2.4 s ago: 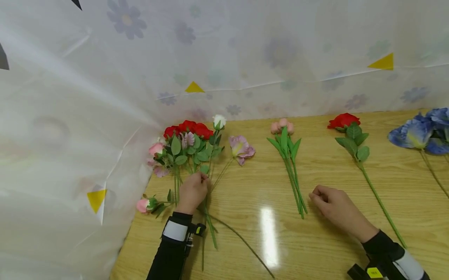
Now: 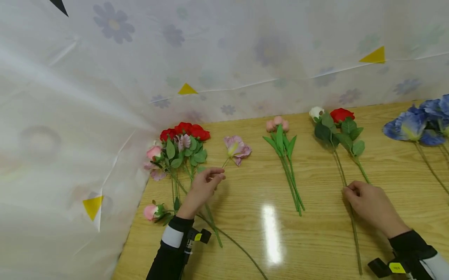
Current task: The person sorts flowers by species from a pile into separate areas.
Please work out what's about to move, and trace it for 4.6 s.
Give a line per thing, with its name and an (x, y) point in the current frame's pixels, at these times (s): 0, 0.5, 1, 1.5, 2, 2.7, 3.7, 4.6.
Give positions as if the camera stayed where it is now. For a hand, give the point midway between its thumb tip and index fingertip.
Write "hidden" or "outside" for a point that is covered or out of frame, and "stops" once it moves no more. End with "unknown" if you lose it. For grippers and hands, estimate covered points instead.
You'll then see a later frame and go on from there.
pink-lilac iris: (232, 154) (232, 154) (231, 154) (234, 124) (262, 114) (281, 120) hidden hidden
left hand: (226, 172) (213, 180) (213, 190) (219, 168) (261, 170) (293, 188) (262, 216) (253, 216)
right hand: (346, 193) (353, 196) (354, 196) (343, 192) (311, 194) (302, 199) unknown

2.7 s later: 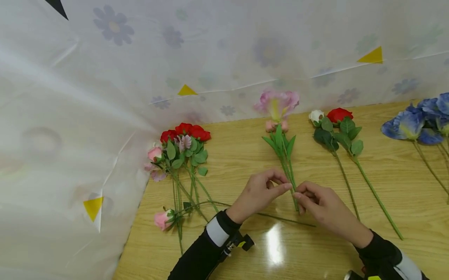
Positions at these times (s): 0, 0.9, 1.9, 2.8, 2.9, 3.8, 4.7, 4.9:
pink-lilac iris: (277, 121) hidden hidden (411, 124) stops
pink rose with long bent stem: (184, 209) (184, 209) (184, 209) (198, 173) (201, 170) (277, 124) (301, 127) (307, 127)
left hand: (291, 188) (262, 216) (253, 215) (252, 195) (257, 193) (249, 180) (205, 193) (205, 193)

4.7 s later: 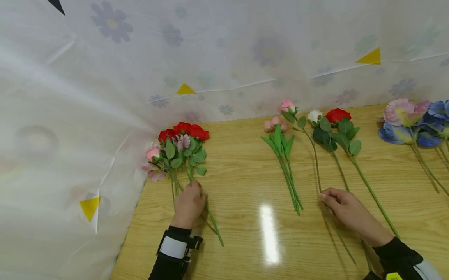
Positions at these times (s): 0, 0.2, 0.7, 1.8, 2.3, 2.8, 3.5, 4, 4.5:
pink rose with long bent stem: (302, 128) (308, 127) (341, 124) (342, 129) (337, 127) (341, 128) stops
open white rose: hidden hidden hidden hidden hidden (185, 159) (177, 135) (240, 126) (289, 118)
left hand: (204, 192) (204, 193) (205, 194) (199, 186) (199, 186) (199, 182) (202, 178) (251, 184) (294, 187)
right hand: (323, 199) (324, 198) (337, 196) (343, 198) (347, 199) (353, 194) (348, 195) (316, 195) (296, 212)

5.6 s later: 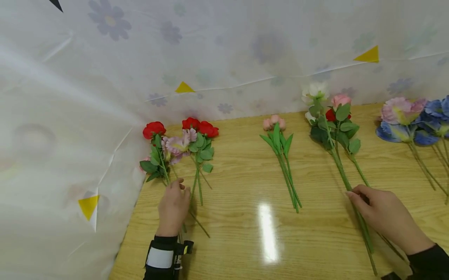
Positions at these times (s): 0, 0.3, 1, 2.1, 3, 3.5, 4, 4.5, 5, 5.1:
pink rose with straight stem: (158, 174) (158, 174) (157, 176) (154, 149) (276, 142) (318, 131) (328, 140) stops
left hand: (189, 185) (181, 191) (170, 201) (176, 176) (289, 182) (253, 182) (212, 180) (200, 186) stops
right hand: (350, 197) (356, 202) (362, 196) (354, 195) (293, 214) (333, 188) (346, 189) (346, 193) stops

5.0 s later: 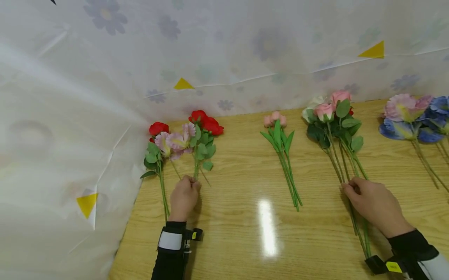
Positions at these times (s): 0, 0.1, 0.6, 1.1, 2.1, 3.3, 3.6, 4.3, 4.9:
red rose: (197, 142) (197, 140) (191, 122) (222, 111) (301, 128) (314, 142) stops
pink-lilac iris: (183, 141) (183, 141) (183, 141) (183, 141) (183, 141) (183, 141) (183, 141) (183, 141) (193, 141)
left hand: (199, 183) (199, 181) (207, 171) (234, 174) (277, 202) (228, 187) (221, 184) (209, 175) (210, 176)
right hand: (347, 192) (347, 192) (346, 189) (318, 190) (318, 183) (340, 190) (339, 189) (336, 186) (333, 189)

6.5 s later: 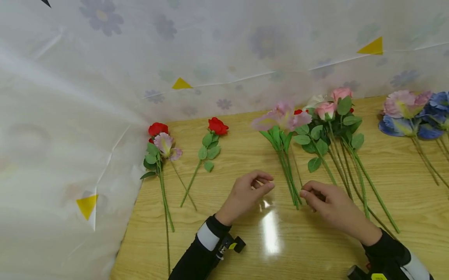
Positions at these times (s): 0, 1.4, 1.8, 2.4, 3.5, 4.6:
pink-lilac iris: (287, 128) hidden (390, 123) stops
red rose: (207, 150) (207, 150) (206, 151) (191, 140) (263, 130) (297, 129)
left hand: (275, 182) (188, 185) (190, 187) (193, 179) (282, 188) (218, 170)

